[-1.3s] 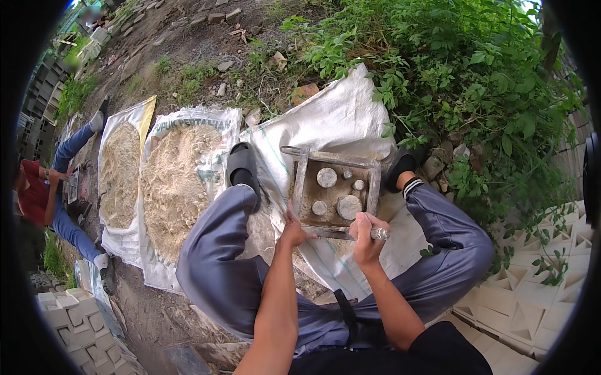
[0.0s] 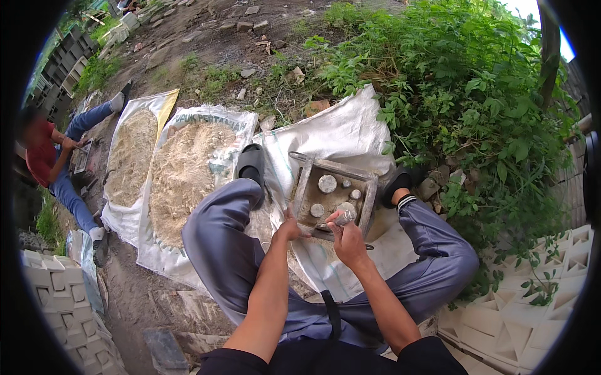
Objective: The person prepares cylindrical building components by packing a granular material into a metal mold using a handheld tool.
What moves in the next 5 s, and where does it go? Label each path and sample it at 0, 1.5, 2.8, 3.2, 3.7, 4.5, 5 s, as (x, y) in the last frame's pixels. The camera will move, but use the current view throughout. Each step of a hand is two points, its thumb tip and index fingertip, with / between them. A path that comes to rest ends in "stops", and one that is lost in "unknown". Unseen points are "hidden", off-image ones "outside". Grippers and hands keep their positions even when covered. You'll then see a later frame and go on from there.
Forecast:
metal tamping hammer: (339, 221) (346, 230) (350, 228) (358, 233) (370, 228) (348, 224) (374, 208)
right hand: (331, 222)/(333, 217) (338, 226)/(340, 224) (343, 227)/(345, 227) (346, 227)/(348, 226) (358, 226)/(361, 226) (344, 224)/(347, 222) (362, 209)/(365, 209)

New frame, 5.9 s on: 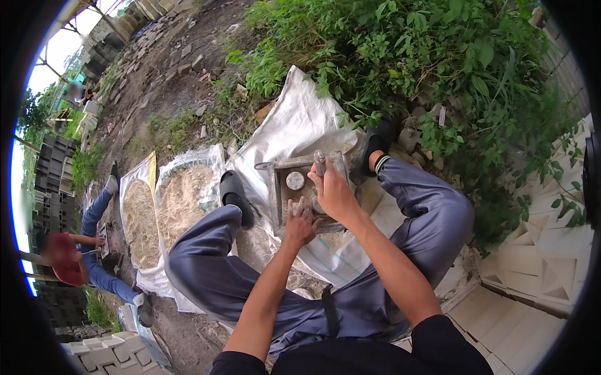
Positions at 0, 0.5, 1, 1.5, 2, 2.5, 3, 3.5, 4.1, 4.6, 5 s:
metal tamping hammer: (319, 171) (317, 170) (312, 172) (320, 166) (321, 167) (320, 166) (317, 165) (313, 164) (336, 168) (351, 156) (368, 147)
left hand: (321, 219)/(313, 206) (296, 216)/(288, 204) (315, 225)/(308, 230) (337, 228)/(329, 218) (348, 231)/(343, 209) (319, 232)/(316, 224) (303, 229)/(295, 230) (309, 227)/(301, 229) (324, 217)/(316, 199) (325, 200)/(318, 181) (338, 208)/(338, 195)
right hand: (312, 172)/(319, 167) (308, 176)/(319, 163) (308, 177)/(320, 161) (314, 172)/(322, 164) (313, 172)/(321, 164) (310, 172)/(321, 160) (309, 172)/(321, 158) (309, 171)/(318, 163) (329, 161)/(334, 160) (349, 145)/(353, 148) (364, 140)/(366, 141)

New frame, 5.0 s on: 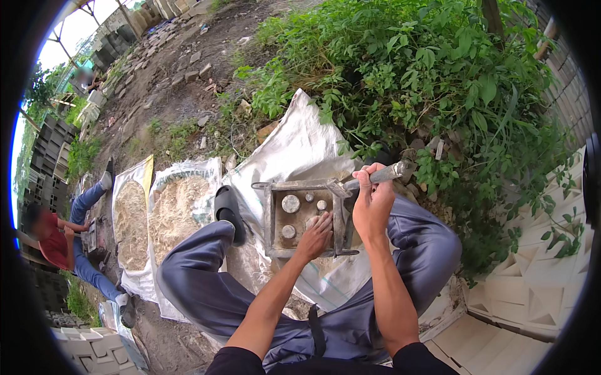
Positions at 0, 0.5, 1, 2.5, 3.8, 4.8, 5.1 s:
metal tamping hammer: (366, 179) (327, 190) (326, 198) (307, 197) (305, 193) (315, 227) (307, 240)
left hand: (330, 233)/(331, 220) (304, 231)/(305, 216) (316, 257)/(307, 239) (315, 250)/(304, 223) (287, 236)/(280, 211) unknown
right hand: (362, 172)/(365, 173) (322, 190)/(327, 188) (319, 195)/(324, 192) (297, 196)/(304, 188) (292, 195)/(299, 187) (306, 215)/(307, 218) (300, 227)/(302, 229)

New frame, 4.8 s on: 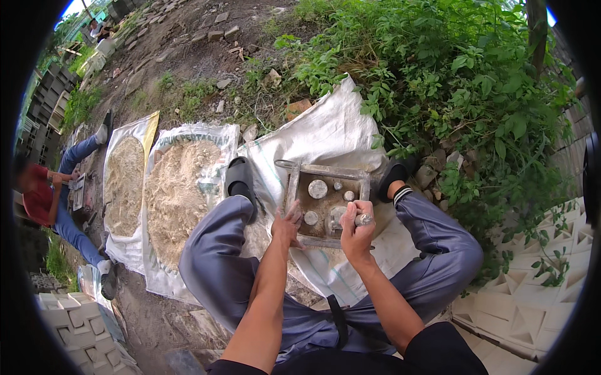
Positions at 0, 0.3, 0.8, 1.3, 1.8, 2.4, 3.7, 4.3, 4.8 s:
metal tamping hammer: (353, 219) (345, 232) (355, 231) (349, 228) (347, 224) (349, 221) (344, 231) (342, 221) (341, 222)
right hand: (346, 206)/(345, 209) (340, 218)/(340, 220) (349, 214)/(347, 217) (346, 215)/(347, 216) (347, 214)/(346, 216) (347, 211)/(346, 214) (337, 227)/(340, 224) (336, 222)/(338, 222) (335, 222)/(337, 222)

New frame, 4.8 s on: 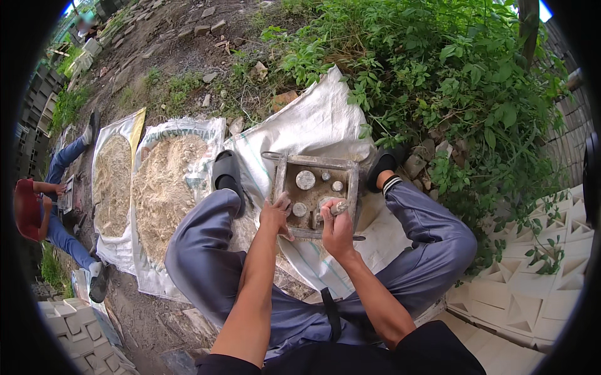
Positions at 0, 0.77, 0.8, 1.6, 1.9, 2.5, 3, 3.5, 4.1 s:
metal tamping hammer: (332, 211) (339, 218) (336, 212) (335, 221) (332, 213) (351, 191) (352, 181) stops
right hand: (325, 211)/(327, 211) (333, 212)/(334, 213) (330, 210)/(332, 210) (328, 217)/(330, 217) (324, 210)/(327, 209) (345, 185)/(345, 183) (346, 176)/(347, 174) stops

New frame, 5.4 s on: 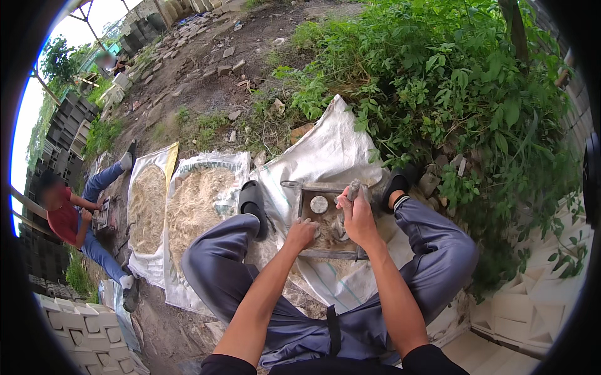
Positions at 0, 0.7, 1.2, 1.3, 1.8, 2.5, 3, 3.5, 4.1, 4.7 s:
metal tamping hammer: (348, 203) (358, 213) (357, 217) (359, 214) (352, 213) (342, 216) (335, 218) (335, 221) (337, 229) (333, 234)
left hand: (315, 232)/(318, 220) (324, 216)/(320, 215) (308, 235)/(309, 223) (309, 242)/(313, 228) (308, 247)/(310, 222) (320, 258)/(312, 216) stops
right hand: (341, 197)/(345, 196) (363, 198)/(364, 200) (354, 193)/(352, 212) (355, 193)/(352, 211) (345, 194)/(349, 210) (333, 213)/(340, 214) (324, 219)/(331, 214) (326, 224)/(331, 219) (330, 227)/(334, 226) (328, 235)/(331, 233)

